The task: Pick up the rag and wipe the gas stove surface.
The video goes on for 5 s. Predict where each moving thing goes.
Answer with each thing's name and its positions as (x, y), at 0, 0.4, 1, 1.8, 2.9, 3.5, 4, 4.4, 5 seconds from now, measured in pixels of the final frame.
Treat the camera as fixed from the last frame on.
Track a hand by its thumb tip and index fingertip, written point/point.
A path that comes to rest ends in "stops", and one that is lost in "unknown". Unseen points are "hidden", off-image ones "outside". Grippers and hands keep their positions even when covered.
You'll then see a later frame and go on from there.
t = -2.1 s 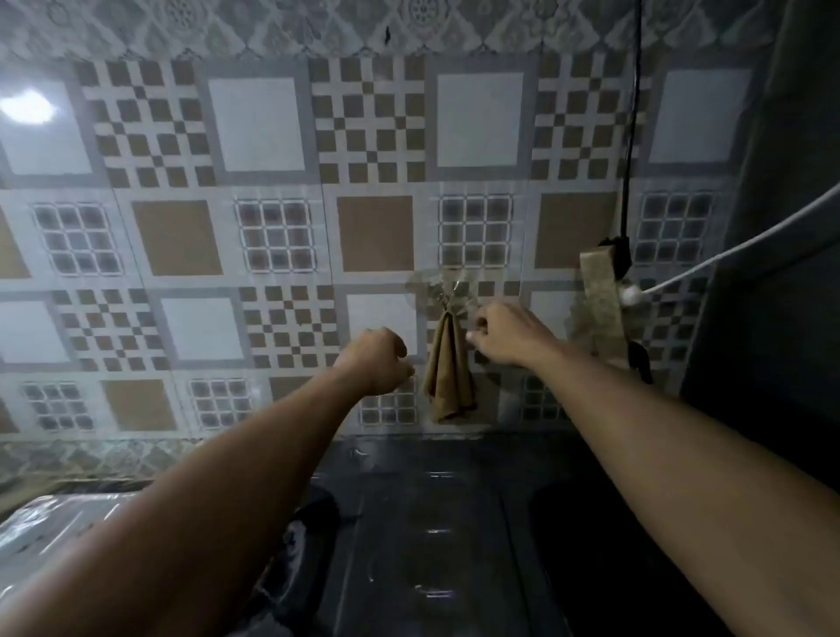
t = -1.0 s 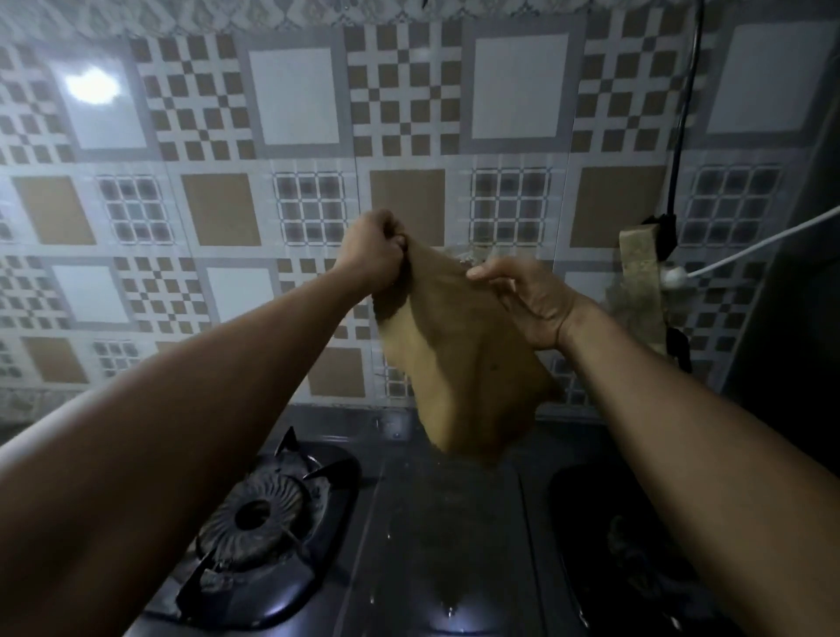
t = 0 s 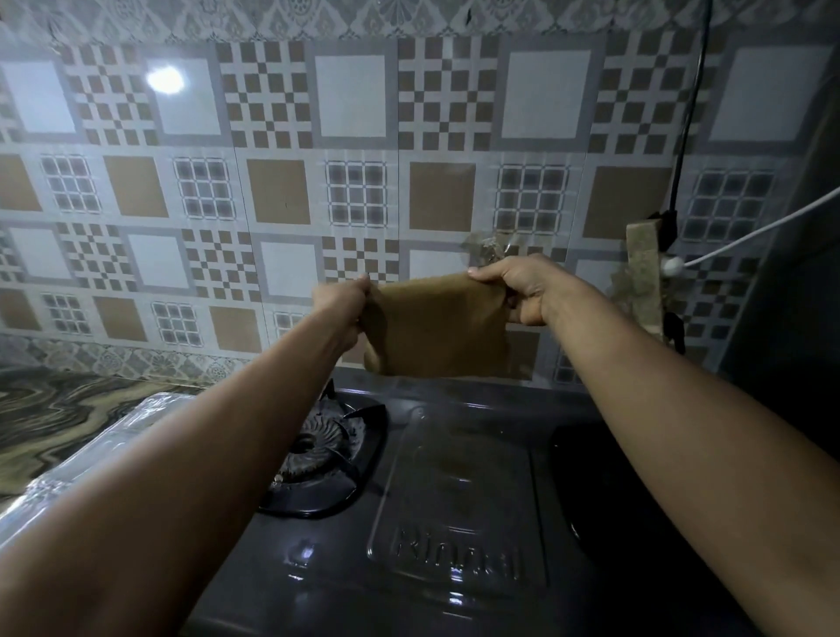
brown cloth rag: (436, 326) (438, 327) (441, 337) (447, 346) (347, 384) (272, 382) (346, 378) (437, 394) (565, 409)
left hand: (369, 279)/(369, 288) (370, 284)/(376, 267) (369, 294)/(376, 295) (462, 309)/(463, 312) (284, 388)/(270, 389) (274, 392)/(245, 365) (273, 391)/(248, 374) (322, 383)/(304, 360) (469, 392)/(456, 373)
right hand: (463, 278)/(469, 280) (471, 275)/(481, 270) (487, 278)/(494, 288) (478, 318)/(436, 348) (337, 383)/(351, 362) (260, 386)/(261, 361) (341, 388)/(351, 362) (428, 398)/(438, 368) (547, 410)/(556, 395)

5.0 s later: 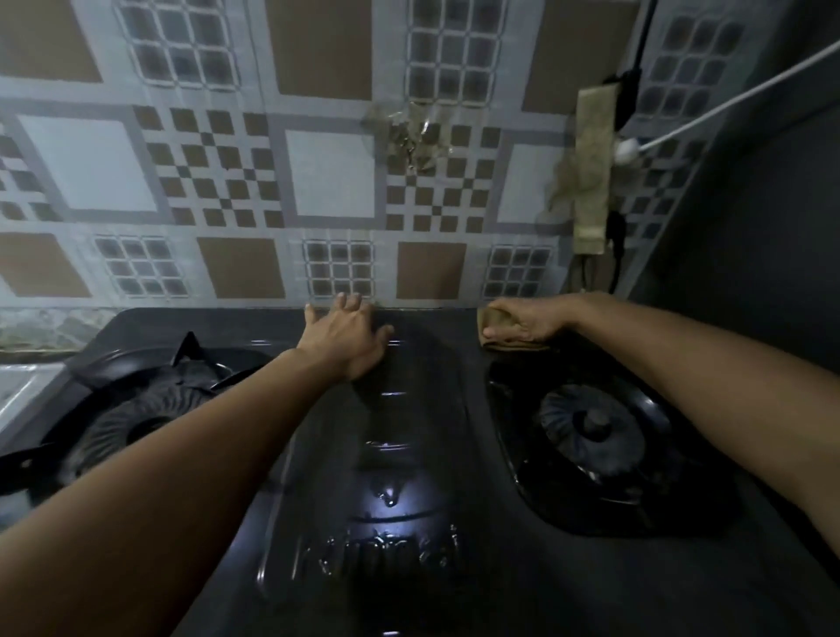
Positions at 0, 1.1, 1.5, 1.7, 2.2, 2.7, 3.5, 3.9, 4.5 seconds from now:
brown cloth rag: (501, 331) (682, 390) (761, 489) (776, 540) (707, 595) outside (416, 493) (414, 352) (333, 400)
left hand: (390, 327)/(372, 302) (605, 439)/(582, 350) (610, 420)/(578, 362) (588, 430)/(560, 391) (543, 437)/(533, 415) (551, 446)/(530, 426) (306, 363)/(282, 342) (276, 367)/(274, 367) (264, 362)/(270, 363)
right hand: (482, 336)/(490, 315) (654, 376)/(650, 397) (728, 466)/(716, 476) (756, 514)/(767, 469) (673, 622)/(711, 551) outside/(637, 583) (388, 522)/(425, 443) (377, 357)/(411, 324) (310, 423)/(315, 375)

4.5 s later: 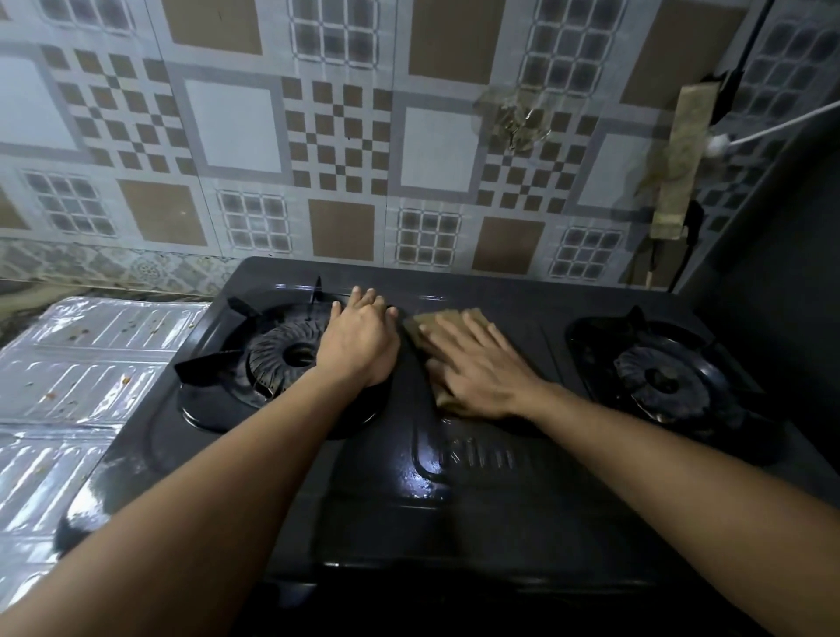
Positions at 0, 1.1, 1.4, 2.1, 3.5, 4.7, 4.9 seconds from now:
brown cloth rag: (444, 344) (434, 469) (633, 505) (471, 516) (547, 529) (105, 544) (119, 536)
left hand: (388, 307)/(383, 312) (385, 306)/(377, 313) (398, 304)/(383, 302) (432, 349)/(413, 343) (383, 447)/(384, 407) outside outside
right hand: (429, 360)/(425, 324) (408, 505)/(412, 431) (606, 517)/(612, 455) (447, 565)/(457, 481) (540, 591)/(498, 470) (7, 564)/(36, 526) (15, 579)/(44, 544)

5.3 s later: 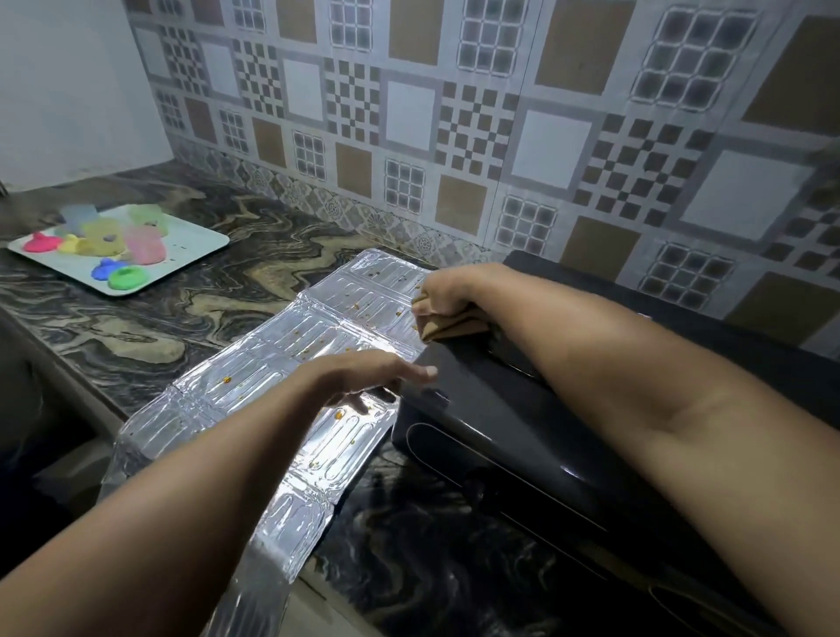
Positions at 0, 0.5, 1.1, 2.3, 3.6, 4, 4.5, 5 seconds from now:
brown cloth rag: (449, 320) (452, 325) (480, 280) (667, 345) (710, 340) (805, 395) outside outside
left hand: (435, 374)/(423, 397) (439, 364)/(415, 378) (477, 265)/(450, 305) (540, 286)/(523, 280) (644, 330)/(635, 312) (645, 328)/(637, 324) stops
right hand: (409, 310)/(429, 304) (457, 327)/(445, 326) (486, 279)/(478, 276) (675, 365)/(653, 334) (667, 332)/(663, 319) (737, 373)/(750, 362) (774, 427)/(794, 413) (791, 492)/(812, 463)

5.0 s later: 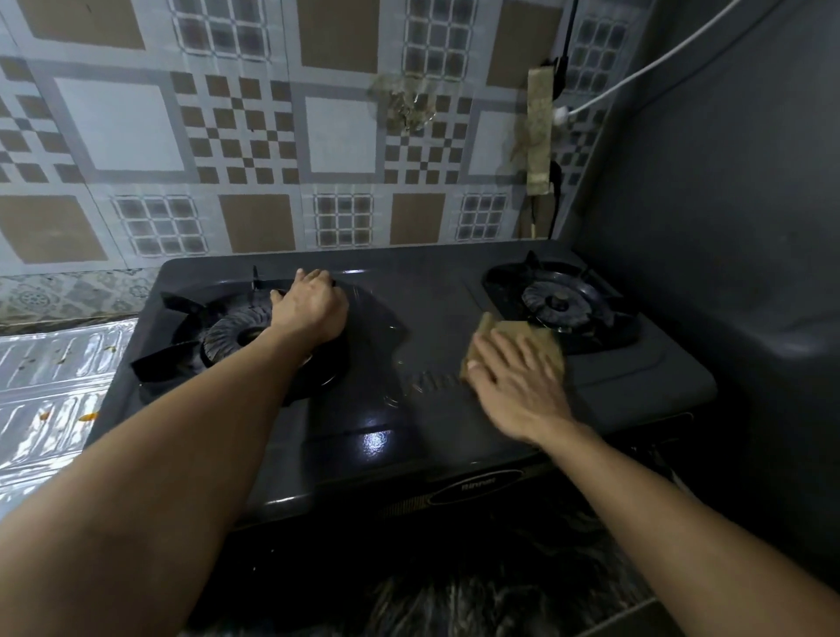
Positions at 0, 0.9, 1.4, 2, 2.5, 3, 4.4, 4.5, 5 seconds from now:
brown cloth rag: (517, 345) (630, 368) (666, 349) (652, 318) (578, 258) (510, 249) (341, 470) (324, 486) (198, 517)
left hand: (333, 288)/(329, 283) (499, 305)/(479, 290) (550, 289)/(520, 272) (557, 280)/(516, 255) (551, 277)/(518, 253) (517, 249)/(478, 228) (234, 534)/(254, 473) (242, 557)/(256, 494) (102, 464)/(111, 463)
right hand: (471, 362)/(473, 332) (602, 370)/(598, 358) (660, 357)/(676, 354) (639, 304)/(624, 299) (577, 245)/(573, 247) (509, 244)/(500, 244) (317, 453)/(284, 470) (300, 452)/(265, 486) (253, 484)/(244, 496)

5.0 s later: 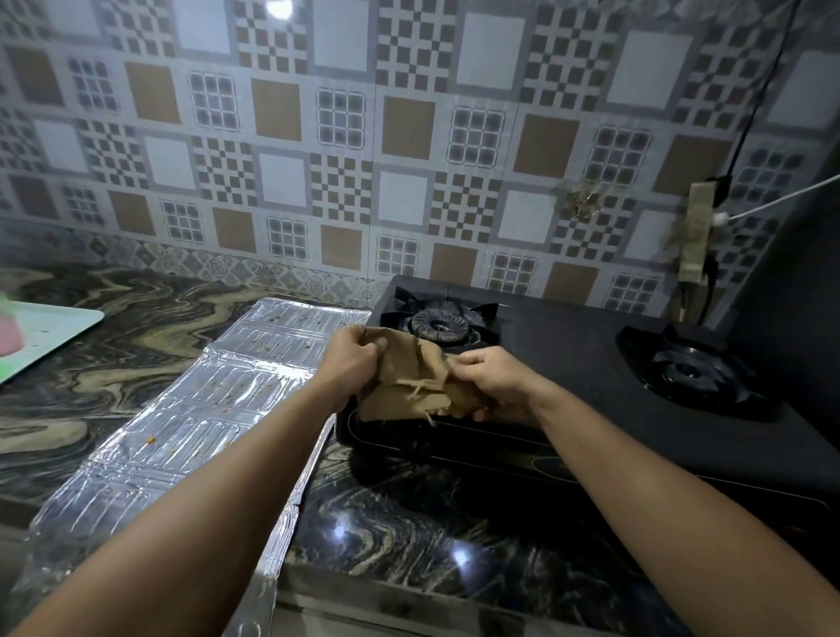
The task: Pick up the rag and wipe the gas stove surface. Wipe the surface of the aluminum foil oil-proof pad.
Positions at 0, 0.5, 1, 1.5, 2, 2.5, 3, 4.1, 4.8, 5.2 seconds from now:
brown cloth rag: (412, 380) (410, 382) (575, 411) (747, 435) (631, 514) (558, 429) (463, 390) (222, 426) (222, 489) (233, 475)
left hand: (382, 338)/(385, 339) (363, 355)/(351, 339) (436, 339)/(431, 329) (600, 430)/(595, 419) (566, 413)/(577, 418) (545, 394)/(546, 397) (426, 356)/(415, 355) (168, 326)/(140, 335) (140, 449)/(138, 438) (112, 440)/(106, 414)
right hand: (445, 370)/(437, 376) (387, 392)/(377, 367) (581, 421)/(570, 395) (750, 440)/(756, 440) (645, 498)/(635, 481) (574, 421)/(578, 405) (519, 333)/(512, 349) (296, 332)/(280, 345) (249, 398)/(254, 365) (241, 388)/(258, 347)

